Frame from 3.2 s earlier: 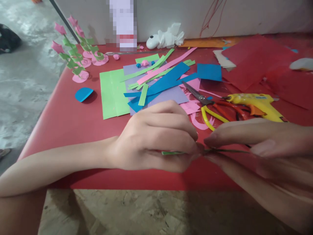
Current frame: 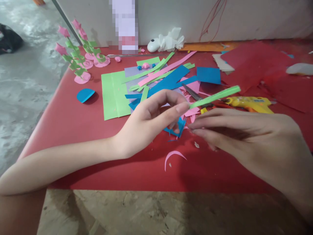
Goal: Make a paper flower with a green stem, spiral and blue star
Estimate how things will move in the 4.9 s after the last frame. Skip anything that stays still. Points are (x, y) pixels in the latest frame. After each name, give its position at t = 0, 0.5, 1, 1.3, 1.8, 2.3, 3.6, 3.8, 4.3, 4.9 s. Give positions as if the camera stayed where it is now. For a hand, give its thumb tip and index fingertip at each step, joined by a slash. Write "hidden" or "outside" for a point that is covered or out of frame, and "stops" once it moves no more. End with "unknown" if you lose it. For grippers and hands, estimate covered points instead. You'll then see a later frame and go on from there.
green paper stem strip: (208, 100) (187, 88) (185, 94) (199, 108) (204, 113) (199, 119) (207, 140) (208, 133) (195, 111) (204, 148)
left hand: (186, 105)/(183, 112) (173, 94)/(167, 109) (191, 127)/(190, 117) (184, 128)/(196, 120) (190, 136)/(196, 123) (193, 131)/(190, 133) (188, 130)/(193, 134) (174, 123)/(187, 132) (184, 119)/(184, 121) (189, 139)/(192, 134)
right hand: (195, 128)/(192, 127) (212, 123)/(217, 124) (207, 124)/(198, 130) (202, 123)/(186, 122) (199, 127)/(194, 126) (213, 114)/(205, 118) (196, 129)/(194, 139) (189, 130)/(194, 148) (197, 122)/(190, 128) (204, 118)/(192, 123)

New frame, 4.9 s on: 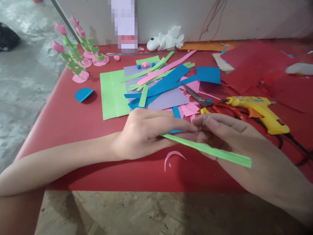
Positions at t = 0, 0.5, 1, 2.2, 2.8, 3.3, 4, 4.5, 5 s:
green paper stem strip: (204, 148) (190, 97) (199, 130) (178, 95) (183, 116) (190, 141) (227, 125) (267, 132) (250, 145)
left hand: (189, 140)/(192, 134) (180, 110)/(177, 117) (188, 134)/(189, 135) (196, 117)/(176, 118) (183, 129)/(182, 131) (193, 147)/(177, 144) (212, 132)/(211, 125) (251, 137)/(251, 144) (240, 142)/(258, 155)
right hand: (204, 118)/(192, 123) (206, 112)/(186, 120) (191, 129)/(187, 138) (208, 109)/(200, 126) (215, 115)/(207, 106) (235, 88)/(233, 80) (239, 125)/(236, 118) unknown

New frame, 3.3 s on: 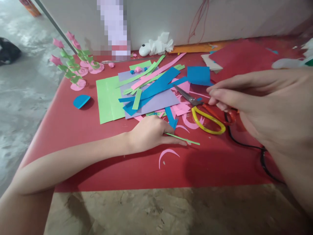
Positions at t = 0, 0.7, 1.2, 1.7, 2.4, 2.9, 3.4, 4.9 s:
green paper stem strip: (181, 138) (204, 121) (224, 124) (215, 136) (209, 126) (208, 121) (194, 119) (193, 125)
left hand: (183, 144)/(170, 143) (193, 129)/(193, 122) (211, 129)/(216, 135) (205, 134)/(217, 144) (203, 128)/(206, 131) (206, 122)/(211, 125) (196, 116)/(195, 126) (183, 119)/(186, 127)
right hand: (210, 89)/(208, 82) (212, 121)/(210, 114) unknown

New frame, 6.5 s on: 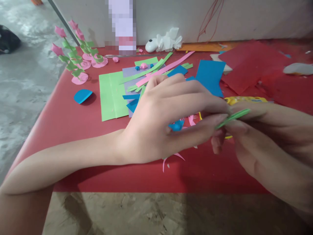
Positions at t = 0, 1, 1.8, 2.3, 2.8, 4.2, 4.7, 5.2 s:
green paper stem strip: (220, 125) (220, 134) (237, 126) (238, 127) (241, 125) (243, 124) (238, 129) (220, 130)
left hand: (221, 113)/(224, 124) (217, 112)/(206, 133) (223, 125)/(223, 143) (227, 127)/(227, 147) (227, 126)/(232, 143) (229, 119)/(235, 134) (225, 129)/(223, 141) (209, 126)/(200, 144)
right hand: (224, 125)/(215, 131) (223, 104)/(224, 117) (231, 123)/(227, 120) (235, 128)/(224, 118) (234, 135)/(220, 118) (227, 133)/(244, 119) unknown

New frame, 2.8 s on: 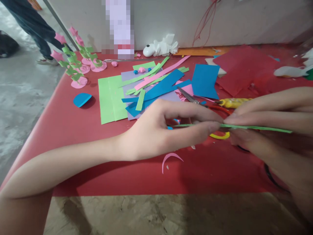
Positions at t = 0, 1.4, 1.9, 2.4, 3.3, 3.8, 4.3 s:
green paper stem strip: (232, 127) (233, 125) (229, 130) (214, 132) (217, 130) (219, 130) (212, 132)
left hand: (219, 127)/(224, 143) (221, 121)/(227, 135) (218, 130)/(217, 142) (204, 128)/(197, 145) (199, 113)/(198, 128) (210, 118)/(202, 121) (201, 116)/(186, 126)
right hand: (227, 136)/(213, 120) (220, 134)/(235, 121) unknown

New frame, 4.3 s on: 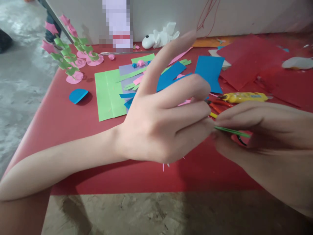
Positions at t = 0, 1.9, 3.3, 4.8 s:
green paper stem strip: (219, 128) (261, 111) (228, 107) (245, 128)
left hand: (208, 111)/(190, 122) (221, 122)/(225, 132) (207, 112)/(216, 116) (220, 120)/(215, 130)
right hand: (209, 131)/(213, 134) (231, 118)/(236, 106) (269, 114)/(238, 92) (245, 127)/(232, 135)

